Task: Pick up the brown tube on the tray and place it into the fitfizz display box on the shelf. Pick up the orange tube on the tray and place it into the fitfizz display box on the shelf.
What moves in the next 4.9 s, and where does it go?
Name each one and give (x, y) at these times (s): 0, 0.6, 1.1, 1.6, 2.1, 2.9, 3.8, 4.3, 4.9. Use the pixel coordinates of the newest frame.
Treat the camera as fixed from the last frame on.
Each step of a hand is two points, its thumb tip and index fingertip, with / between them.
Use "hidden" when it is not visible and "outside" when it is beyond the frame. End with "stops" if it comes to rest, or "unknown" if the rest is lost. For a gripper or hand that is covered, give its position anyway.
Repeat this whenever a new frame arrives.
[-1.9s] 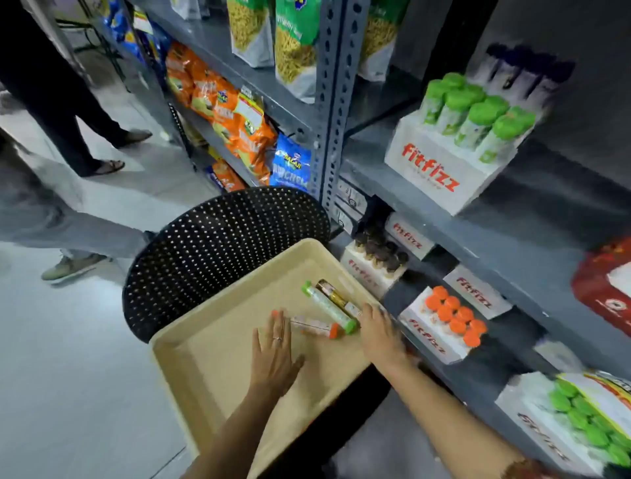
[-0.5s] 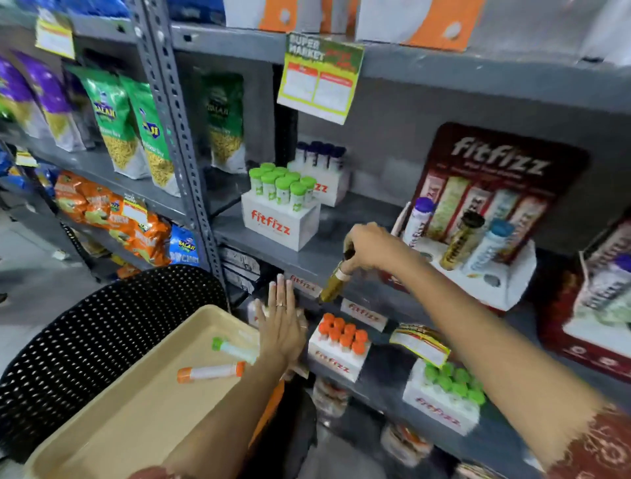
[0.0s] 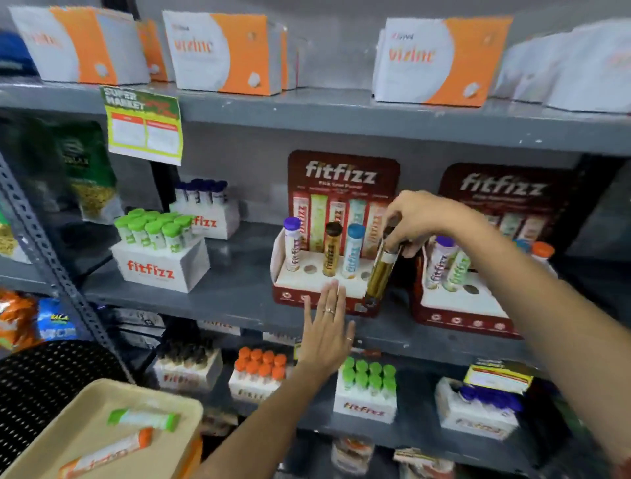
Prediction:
brown fitfizz tube: (382, 272) (492, 272) (494, 258) (493, 263) (485, 261) stops
orange fitfizz tube: (107, 453) (107, 453) (107, 453) (107, 453) (107, 453) (107, 453) (107, 453) (97, 445) (160, 335)
left hand: (354, 324)/(342, 294) (424, 328)/(408, 299) (424, 327)/(404, 301) (425, 328)/(405, 301) (425, 327)/(405, 301) (248, 367)/(242, 372) outside outside (169, 404)/(159, 393)
right hand: (396, 250)/(389, 244) (483, 246)/(488, 241) (501, 246)/(486, 220) (505, 257)/(484, 215) (500, 262)/(476, 212) (280, 285)/(271, 284) (148, 431)/(143, 424) (117, 443)/(133, 426) (150, 308)/(173, 308)

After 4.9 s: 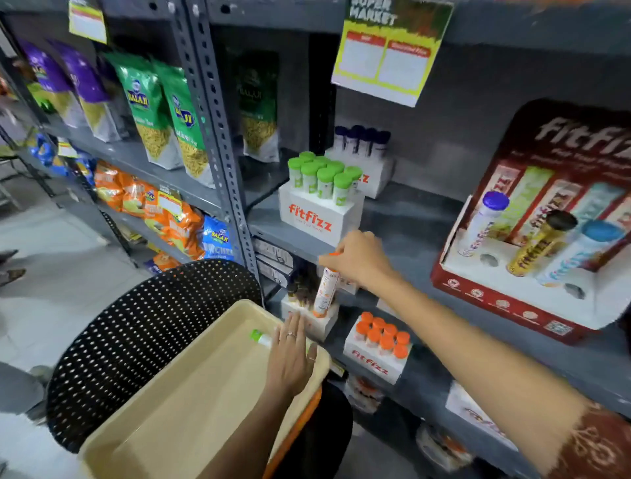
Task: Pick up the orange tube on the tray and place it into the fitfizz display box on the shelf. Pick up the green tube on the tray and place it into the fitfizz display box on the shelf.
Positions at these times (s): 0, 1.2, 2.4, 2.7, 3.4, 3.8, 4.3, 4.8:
orange fitfizz tube: (326, 288) (549, 235) (617, 265) (611, 265) (601, 272) stops
left hand: (312, 349)/(300, 333) (430, 269)/(416, 246) (430, 269)/(417, 246) (431, 270)/(418, 246) (361, 294)/(356, 291) (273, 356)/(269, 355) (259, 391)/(242, 375) (258, 385)/(240, 365)
right hand: (320, 259)/(345, 267) (570, 199)/(559, 197) outside outside (507, 219)/(500, 203) (331, 296)/(324, 290) (295, 348)/(296, 345) (285, 359)/(294, 348)

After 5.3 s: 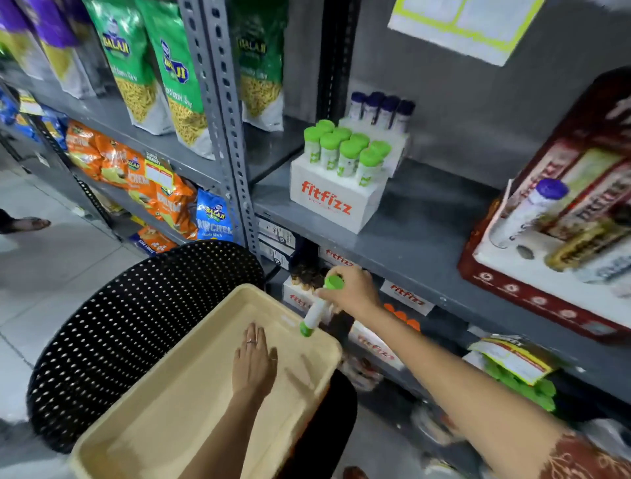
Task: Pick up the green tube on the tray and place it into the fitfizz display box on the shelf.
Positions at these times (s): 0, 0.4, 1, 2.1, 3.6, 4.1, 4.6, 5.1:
green fitfizz tube: (320, 306) (451, 251) outside (612, 217) (569, 226) (577, 228) stops
left hand: (277, 340)/(261, 318) (375, 278)/(359, 268) (460, 265)/(441, 236) stops
right hand: (319, 290)/(330, 283) (444, 224)/(462, 213) outside outside/(607, 178) (590, 211)/(544, 163) (584, 201)/(558, 177) (558, 196)/(548, 171) (537, 184)/(541, 183)

